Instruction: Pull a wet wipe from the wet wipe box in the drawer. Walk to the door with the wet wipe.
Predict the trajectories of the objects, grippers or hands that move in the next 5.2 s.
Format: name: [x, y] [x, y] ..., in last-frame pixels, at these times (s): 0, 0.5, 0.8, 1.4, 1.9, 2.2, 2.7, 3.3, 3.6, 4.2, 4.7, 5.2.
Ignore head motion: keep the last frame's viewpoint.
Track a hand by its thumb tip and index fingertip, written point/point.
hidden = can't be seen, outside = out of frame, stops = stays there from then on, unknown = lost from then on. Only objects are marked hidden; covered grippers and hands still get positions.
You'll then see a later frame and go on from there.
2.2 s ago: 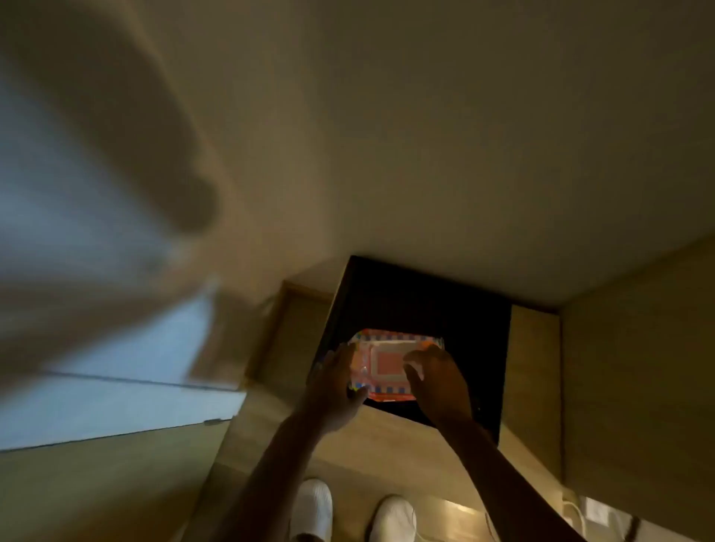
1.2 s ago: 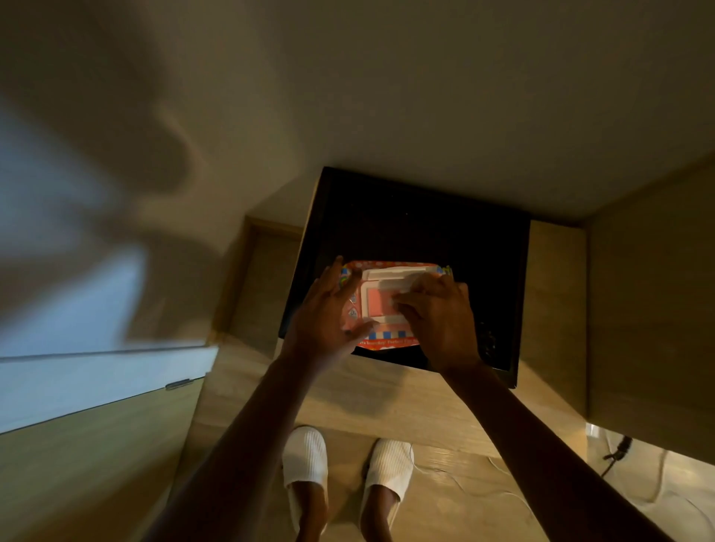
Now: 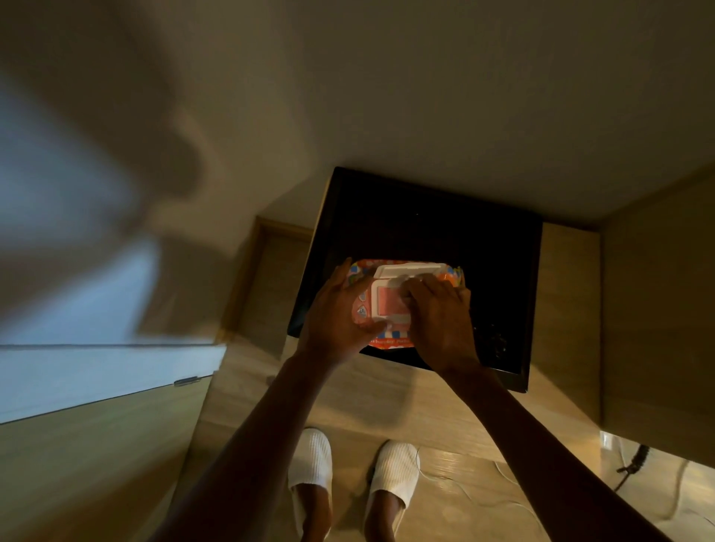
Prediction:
white wet wipe: hidden hidden hidden hidden [426, 294] [427, 293] [428, 310] [493, 431] hidden hidden hidden hidden
left hand: [390, 320]/[370, 269] [390, 321]/[371, 272] [389, 320]/[370, 272] [395, 320]/[376, 273] [397, 320]/[380, 269] [398, 320]/[381, 273] [389, 323]/[377, 274] [402, 372]/[389, 345] unknown
right hand: [401, 328]/[410, 298] [408, 300]/[410, 296] [411, 311]/[414, 301] [408, 310]/[411, 295] [443, 285]/[439, 281] [456, 288]/[449, 278] [448, 305]/[453, 286] [553, 386]/[529, 351] unknown

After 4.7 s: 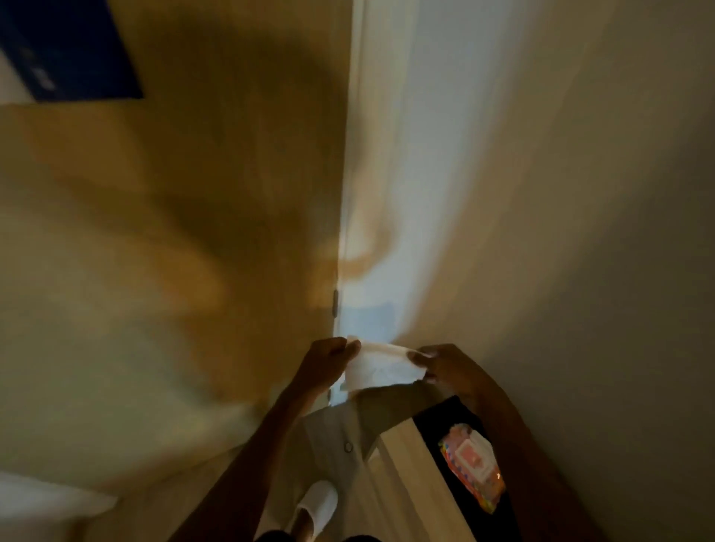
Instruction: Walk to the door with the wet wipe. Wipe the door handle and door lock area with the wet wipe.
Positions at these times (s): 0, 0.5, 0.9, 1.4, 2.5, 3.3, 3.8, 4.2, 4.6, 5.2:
white wet wipe: [382, 365] [229, 411] [78, 478] outside outside outside outside outside outside outside
left hand: [358, 343]/[355, 360] [186, 394]/[195, 398] [16, 464]/[31, 462] outside outside outside outside outside outside outside
right hand: [409, 354]/[407, 356] [260, 387]/[256, 383] [114, 449]/[108, 451] outside outside outside outside outside outside outside

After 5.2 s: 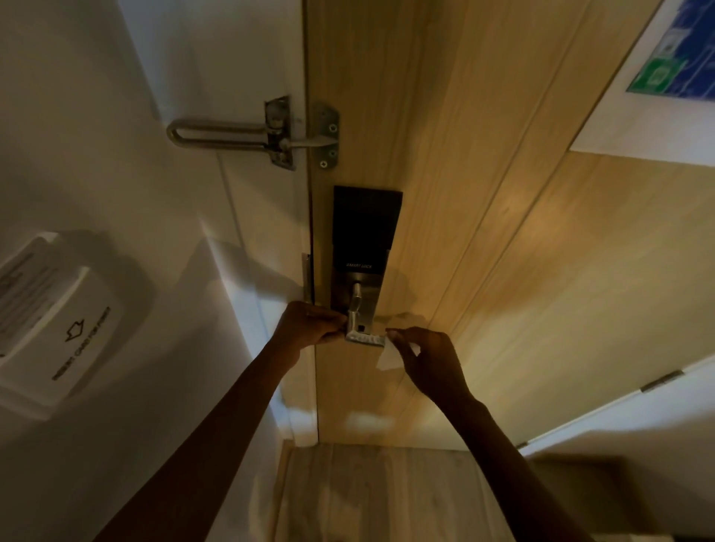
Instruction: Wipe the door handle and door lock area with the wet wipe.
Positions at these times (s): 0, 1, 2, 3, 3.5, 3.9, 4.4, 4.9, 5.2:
white wet wipe: [391, 354] [431, 310] [386, 349] [404, 340] [396, 363] [391, 359] [417, 362] [390, 357] [391, 357]
right hand: [390, 332]/[387, 332] [435, 288]/[426, 286] [383, 340]/[383, 330] [398, 329]/[398, 323] [390, 329]/[384, 336] [385, 332]/[382, 339] [412, 334]/[408, 341] [388, 335]/[382, 340] [388, 332]/[383, 338]

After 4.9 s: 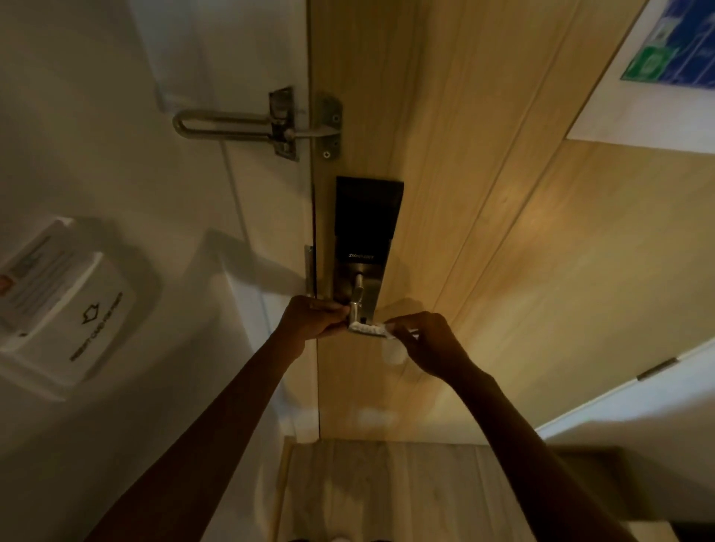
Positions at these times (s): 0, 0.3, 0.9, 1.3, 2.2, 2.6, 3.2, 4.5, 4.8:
white wet wipe: [393, 346] [394, 347] [402, 341] [398, 339] [399, 340] [402, 345] [405, 349] [410, 300] [364, 315]
right hand: [391, 325]/[385, 330] [391, 322]/[386, 329] [400, 327]/[395, 323] [397, 340]/[398, 324] [404, 342]/[406, 332] [402, 340]/[405, 333] [405, 339]/[409, 336] [418, 289]/[406, 288] [369, 306]/[366, 317]

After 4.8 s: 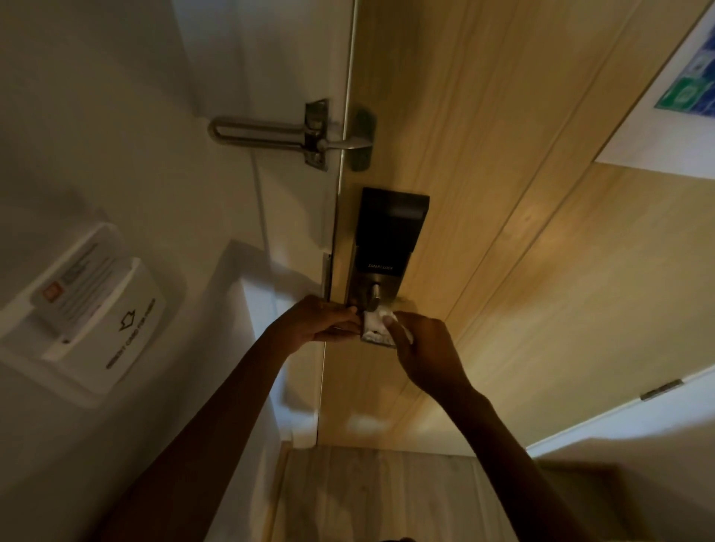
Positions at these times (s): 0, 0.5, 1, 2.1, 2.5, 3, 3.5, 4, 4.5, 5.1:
white wet wipe: [380, 325] [361, 334] [366, 334] [424, 345] [431, 312] [377, 343] [370, 336] [419, 341] [430, 354] [449, 344]
left hand: [359, 313]/[359, 318] [342, 296]/[345, 317] stops
right hand: [386, 317]/[381, 327] [360, 334]/[366, 330] [377, 355]/[379, 342] [431, 352]/[419, 338] [437, 295]/[429, 292] [382, 336]/[384, 334] [383, 358]/[377, 340] [425, 341]/[426, 345] [440, 343]/[435, 343] [455, 332]/[457, 329]

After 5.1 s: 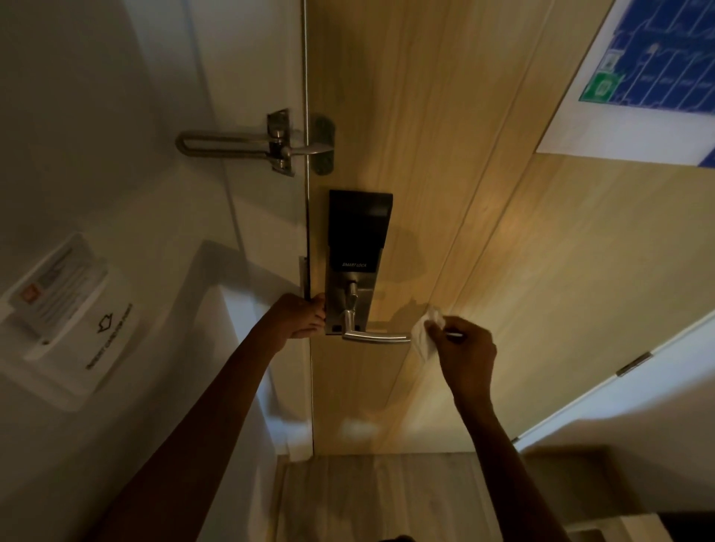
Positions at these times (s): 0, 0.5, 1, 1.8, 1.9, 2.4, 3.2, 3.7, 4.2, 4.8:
white wet wipe: [426, 334] [408, 337] [427, 332] [423, 343] [424, 338] [371, 342] [360, 326] [375, 323] [422, 347] [364, 341]
right hand: [431, 321]/[432, 319] [416, 336]/[418, 335] [434, 331]/[439, 321] [418, 337]/[420, 338] [419, 335]/[420, 334] [377, 346]/[374, 336] [354, 321]/[356, 333] [369, 320]/[379, 335] [423, 342]/[416, 345] [366, 351]/[365, 331]

